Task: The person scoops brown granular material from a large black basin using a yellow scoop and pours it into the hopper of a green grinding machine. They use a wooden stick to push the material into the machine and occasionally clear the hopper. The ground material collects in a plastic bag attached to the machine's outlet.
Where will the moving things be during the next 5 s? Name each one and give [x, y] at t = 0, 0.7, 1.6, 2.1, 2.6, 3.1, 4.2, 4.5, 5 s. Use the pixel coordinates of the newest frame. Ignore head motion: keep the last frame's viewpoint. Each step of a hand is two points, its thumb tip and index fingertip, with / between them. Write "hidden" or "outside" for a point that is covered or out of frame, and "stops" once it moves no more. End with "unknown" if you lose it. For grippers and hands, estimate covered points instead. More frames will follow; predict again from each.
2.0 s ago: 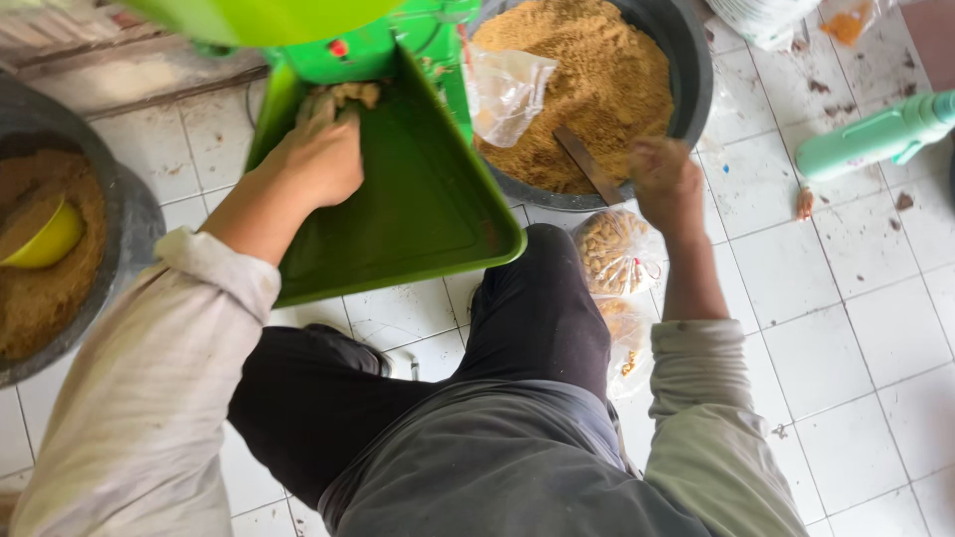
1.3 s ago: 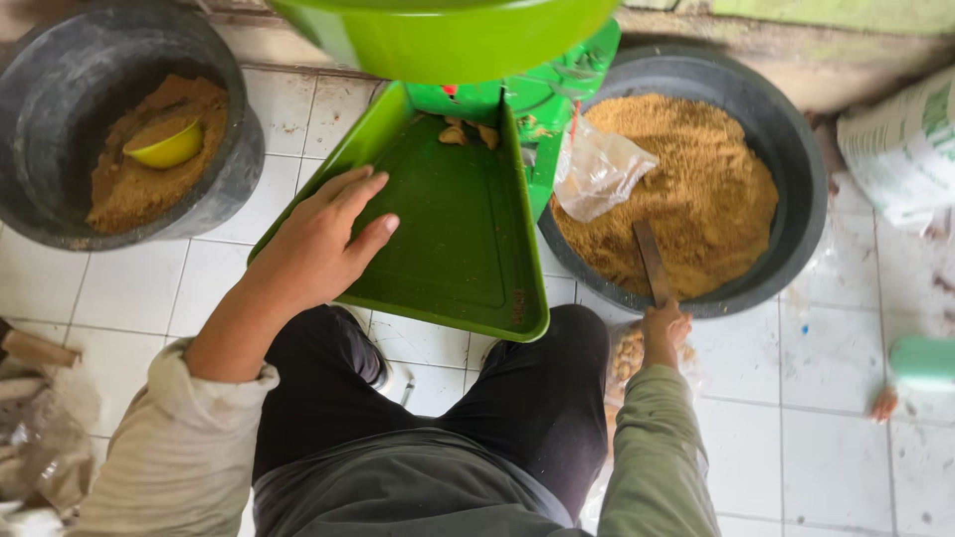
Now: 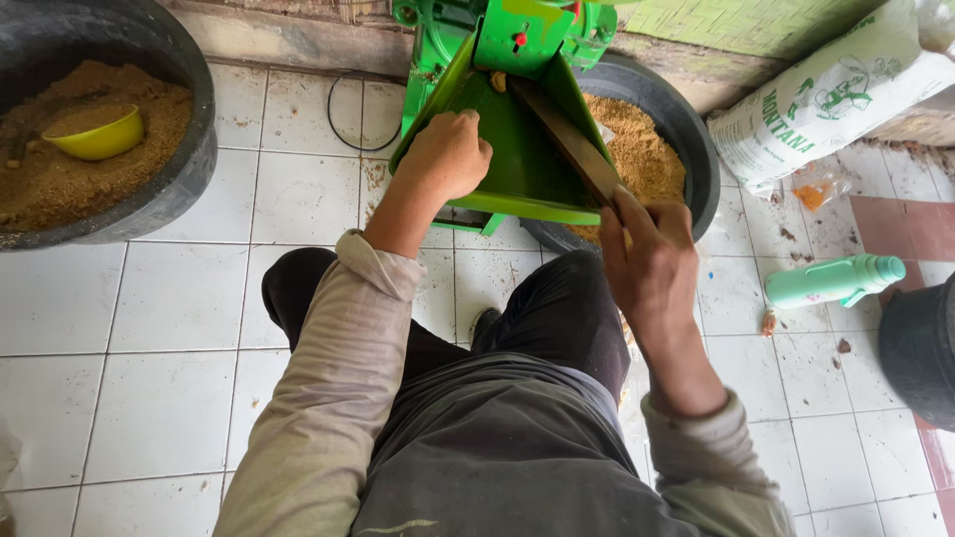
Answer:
flat wooden stick: [570, 142] [576, 151] [537, 137] [570, 159] [560, 147] [574, 163] [593, 170] [569, 143] [557, 136]
left hand: [481, 142]/[465, 137] [475, 142]/[462, 136] [465, 142]/[457, 132] [464, 143]/[456, 135] [465, 142]/[458, 121] [463, 142]/[456, 121] [453, 143]/[448, 108] stops
right hand: [604, 208]/[620, 183] [623, 220]/[639, 200] [561, 194]/[575, 170] [610, 230]/[627, 210] [586, 208]/[607, 184] [614, 231]/[637, 206] [629, 236]/[645, 212] [584, 205]/[595, 179] [570, 192]/[575, 167]

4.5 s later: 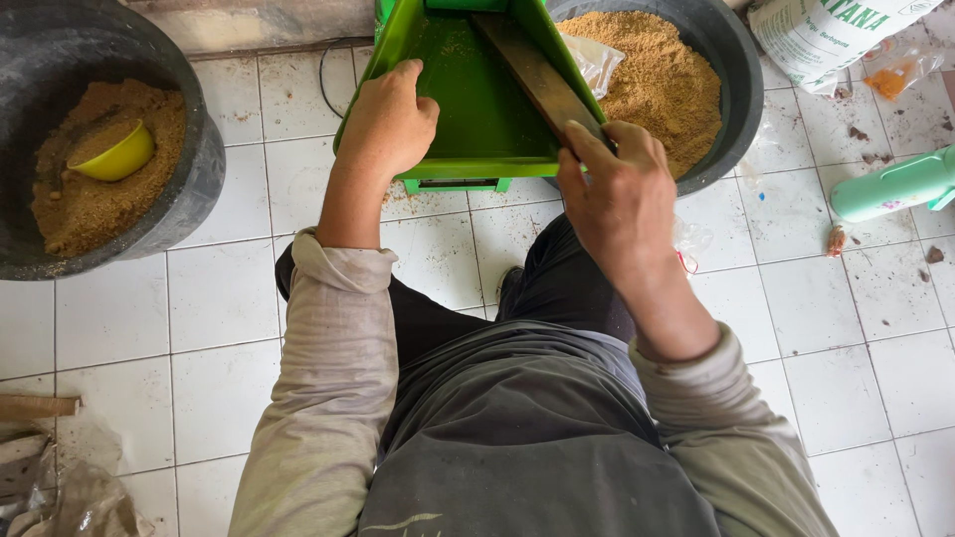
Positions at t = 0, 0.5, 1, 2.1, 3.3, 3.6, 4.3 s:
flat wooden stick: [540, 82] [529, 75] [538, 73] [547, 102] [533, 75] [535, 73] [517, 91]
right hand: [568, 153]/[575, 120] [552, 140]/[555, 108] [560, 140]/[564, 109] [577, 176]/[590, 143] [560, 146]/[564, 116] [559, 141]/[567, 109] [550, 163]/[558, 131]

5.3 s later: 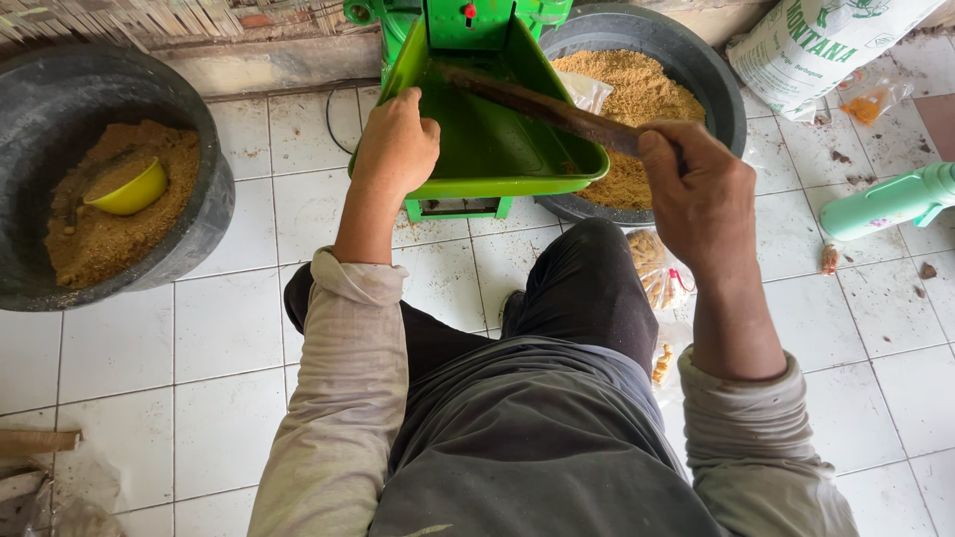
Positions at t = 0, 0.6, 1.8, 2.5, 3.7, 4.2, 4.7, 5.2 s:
flat wooden stick: [549, 110] [621, 77] [657, 165] [566, 123] [513, 109] [536, 119] [530, 105] [516, 98]
left hand: [424, 121]/[413, 93] [425, 130]/[418, 103] [431, 143]/[423, 121] [425, 138]/[426, 116] stops
right hand: [656, 132]/[654, 126] [765, 143]/[743, 138] [803, 207]/[777, 200] [586, 231]/[584, 170] [533, 196]/[525, 144] [570, 226]/[559, 163] [551, 190]/[547, 138] [531, 174]/[526, 127]

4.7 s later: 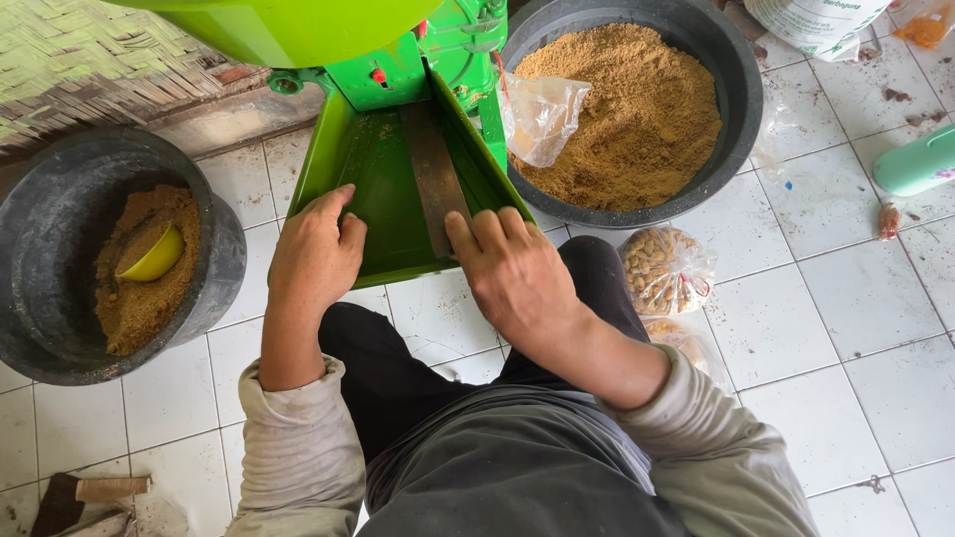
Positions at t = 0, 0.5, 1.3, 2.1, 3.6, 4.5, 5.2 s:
flat wooden stick: [434, 179] [420, 173] [431, 209] [683, 173] [627, 160] [656, 167] [634, 201]
left hand: [350, 216]/[348, 188] [350, 216]/[346, 188] [387, 221]/[372, 175] [527, 281]/[508, 172] [467, 251]/[466, 212] [522, 284]/[491, 176] [530, 258]/[486, 172]
right hand: [477, 261]/[458, 211] [452, 248]/[435, 202] [515, 307]/[488, 256] [758, 201]/[742, 209] [700, 155]/[689, 168] [714, 170]/[708, 180] [566, 197]/[562, 197]

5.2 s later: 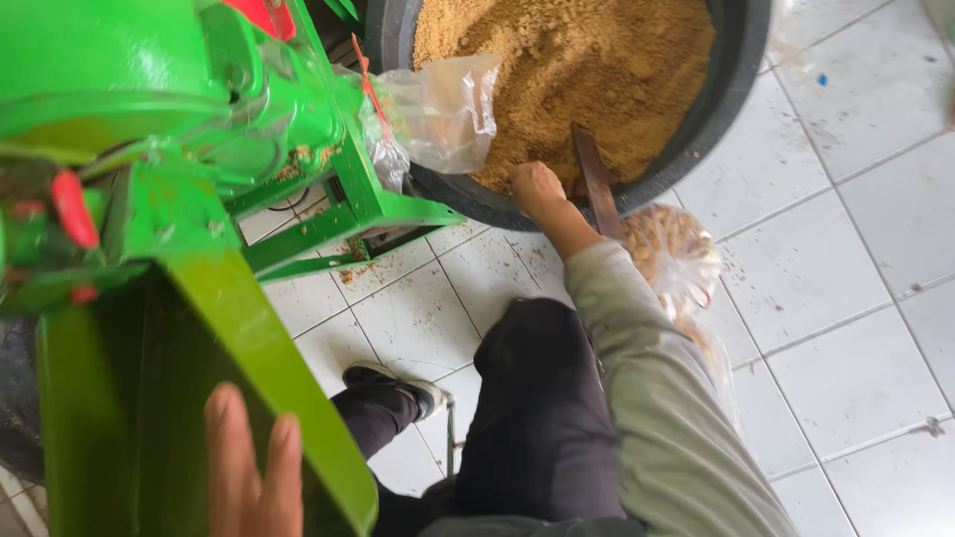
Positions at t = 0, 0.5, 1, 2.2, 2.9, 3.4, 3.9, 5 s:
right hand: [514, 187]/[509, 185] [477, 127]/[479, 118] [510, 119]/[507, 103] [710, 436]/[695, 431] [628, 347]/[626, 344] [622, 368]/[619, 367] [640, 375]/[635, 376] [732, 423]/[720, 414]

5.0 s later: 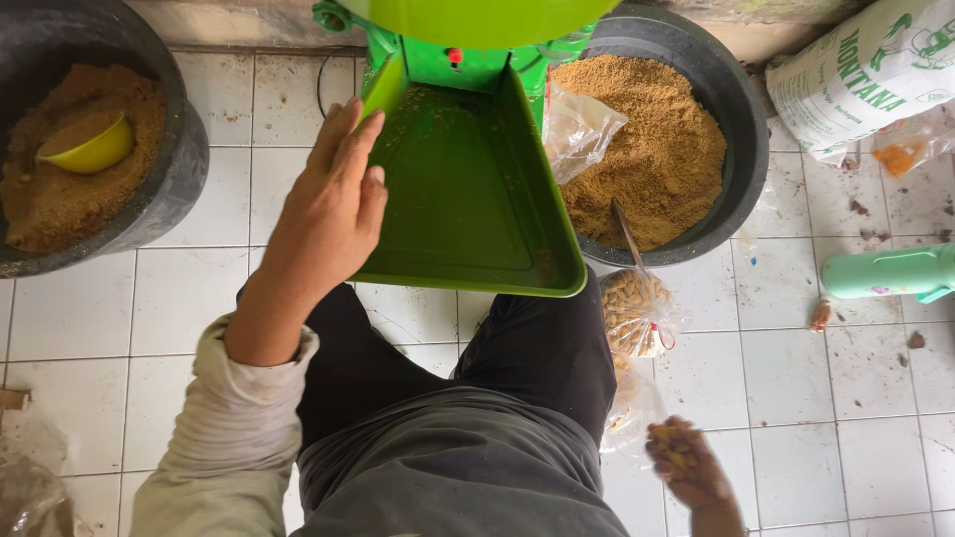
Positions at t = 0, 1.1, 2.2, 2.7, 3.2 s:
flat wooden stick: [628, 239] [628, 239] [638, 234] [765, 236] [522, 198]
handful of tan nuts: [671, 447] [409, 127] [468, 106] [452, 94] [452, 94]
left hand: [379, 174]/[372, 114] [373, 176]/[364, 99] [455, 161]/[452, 115] [449, 193]/[428, 159] [416, 217]/[400, 221]
right hand: [680, 424]/[670, 419] [497, 147]/[479, 116] [658, 252]/[657, 244] [937, 384]/[893, 364] [555, 308]/[556, 291]

